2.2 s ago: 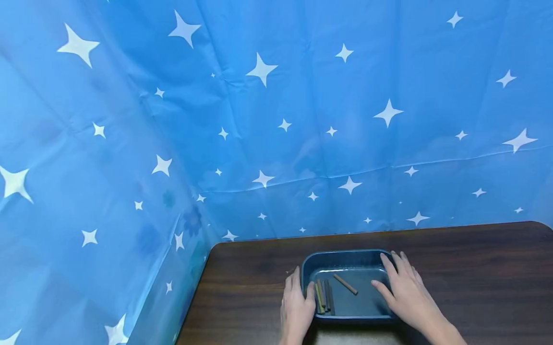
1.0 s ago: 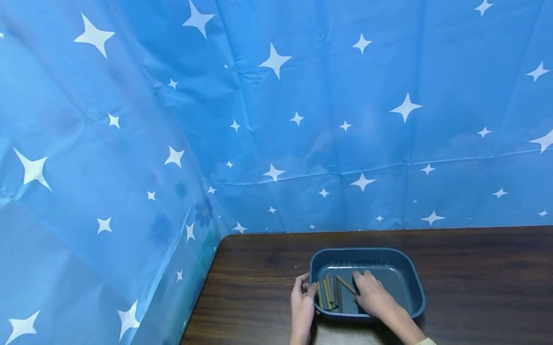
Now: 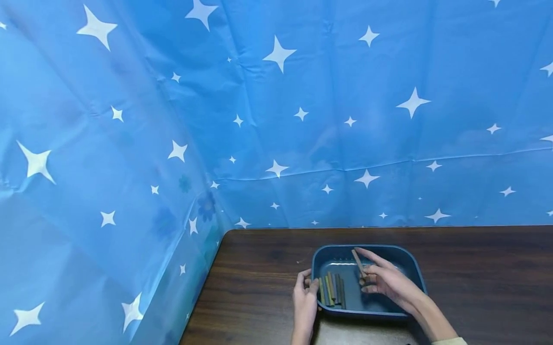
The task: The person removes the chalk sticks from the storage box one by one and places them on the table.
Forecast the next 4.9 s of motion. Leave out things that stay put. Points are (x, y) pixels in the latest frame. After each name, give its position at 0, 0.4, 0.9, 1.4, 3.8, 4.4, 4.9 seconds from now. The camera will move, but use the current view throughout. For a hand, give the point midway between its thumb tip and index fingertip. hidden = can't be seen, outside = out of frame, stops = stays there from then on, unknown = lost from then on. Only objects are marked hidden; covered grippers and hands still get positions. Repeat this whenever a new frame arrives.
light brown chalk stick: (359, 264) (366, 266) (382, 264) (405, 265) (455, 295) stops
right hand: (347, 252) (352, 250) (368, 249) (390, 250) (438, 286) (429, 261) (406, 262)

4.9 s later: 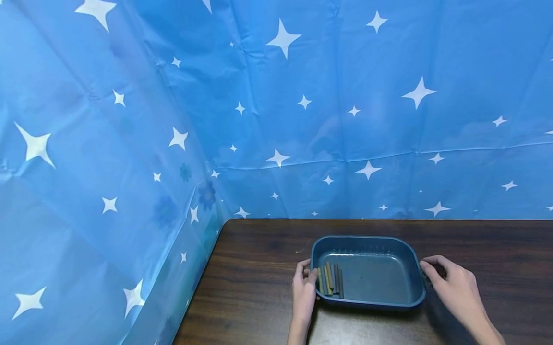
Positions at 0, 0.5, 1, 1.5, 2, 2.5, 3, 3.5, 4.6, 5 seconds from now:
dark brown chalk stick: (341, 283) (341, 283) (341, 283) (341, 283) (341, 283) (338, 280) (335, 277) (332, 274) (358, 258) (374, 258)
right hand: (405, 254) (378, 260) (351, 263) (333, 265) (325, 264) unknown

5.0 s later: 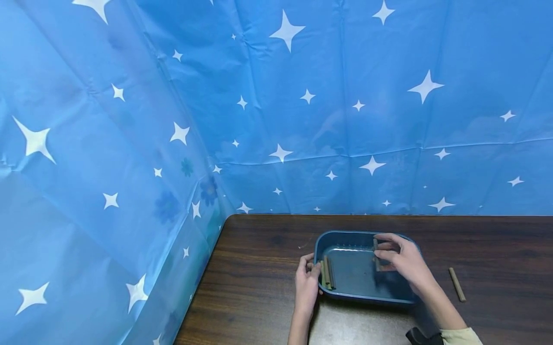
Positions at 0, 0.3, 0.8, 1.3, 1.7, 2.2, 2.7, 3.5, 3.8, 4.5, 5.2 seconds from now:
dark brown chalk stick: (377, 255) (390, 256) (408, 258) (428, 261) (444, 265) (462, 274) (465, 282) (463, 285) stops
right hand: (362, 238) (375, 238) (392, 240) (410, 243) (426, 245) (441, 256) (444, 264) (444, 268) (444, 267) (435, 248) (386, 240)

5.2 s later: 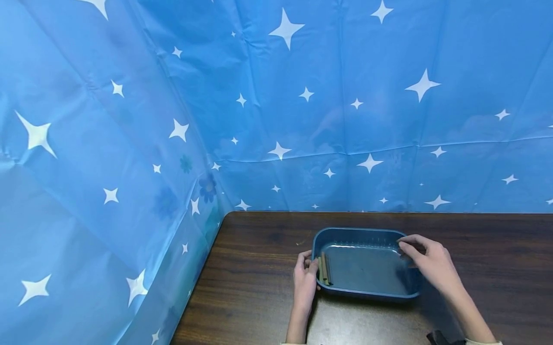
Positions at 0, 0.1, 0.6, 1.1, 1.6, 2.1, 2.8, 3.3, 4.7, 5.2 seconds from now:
gray chalk stick: (329, 269) (329, 269) (329, 269) (329, 269) hidden hidden (329, 265) (329, 266) (389, 252) (423, 253)
right hand: (383, 237) (372, 238) (339, 248) (321, 253) (317, 253) (317, 254) (317, 255) (319, 253) (374, 236) (406, 236)

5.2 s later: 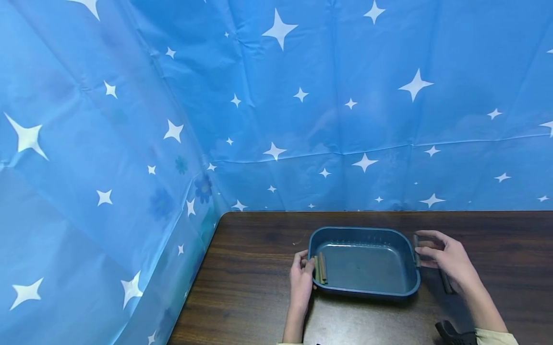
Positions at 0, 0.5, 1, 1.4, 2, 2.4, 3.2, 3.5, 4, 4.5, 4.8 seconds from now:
gray chalk stick: (417, 251) (452, 261) (459, 272) (457, 275) stops
right hand: (401, 235) (433, 243) (439, 255) (437, 260) (437, 258) (446, 249) (424, 239) (408, 237) (389, 236) (367, 239) (355, 240)

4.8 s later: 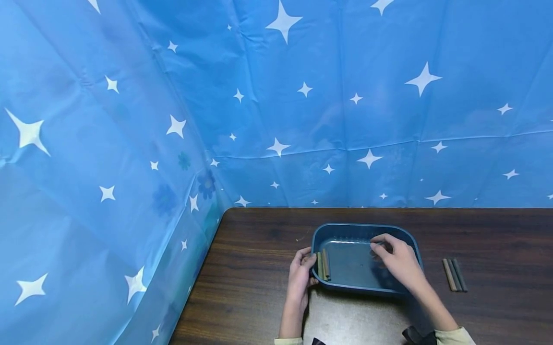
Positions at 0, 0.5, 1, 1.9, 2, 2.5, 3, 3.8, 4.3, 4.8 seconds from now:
brown chalk stick: (326, 265) (326, 265) (326, 265) (326, 265) (326, 265) (326, 265) (326, 265) (327, 267) (328, 267) (339, 263)
right hand: (358, 238) (345, 241) (329, 245) (314, 249) (315, 248) (316, 251) (317, 254) (317, 256) (317, 256) (325, 246)

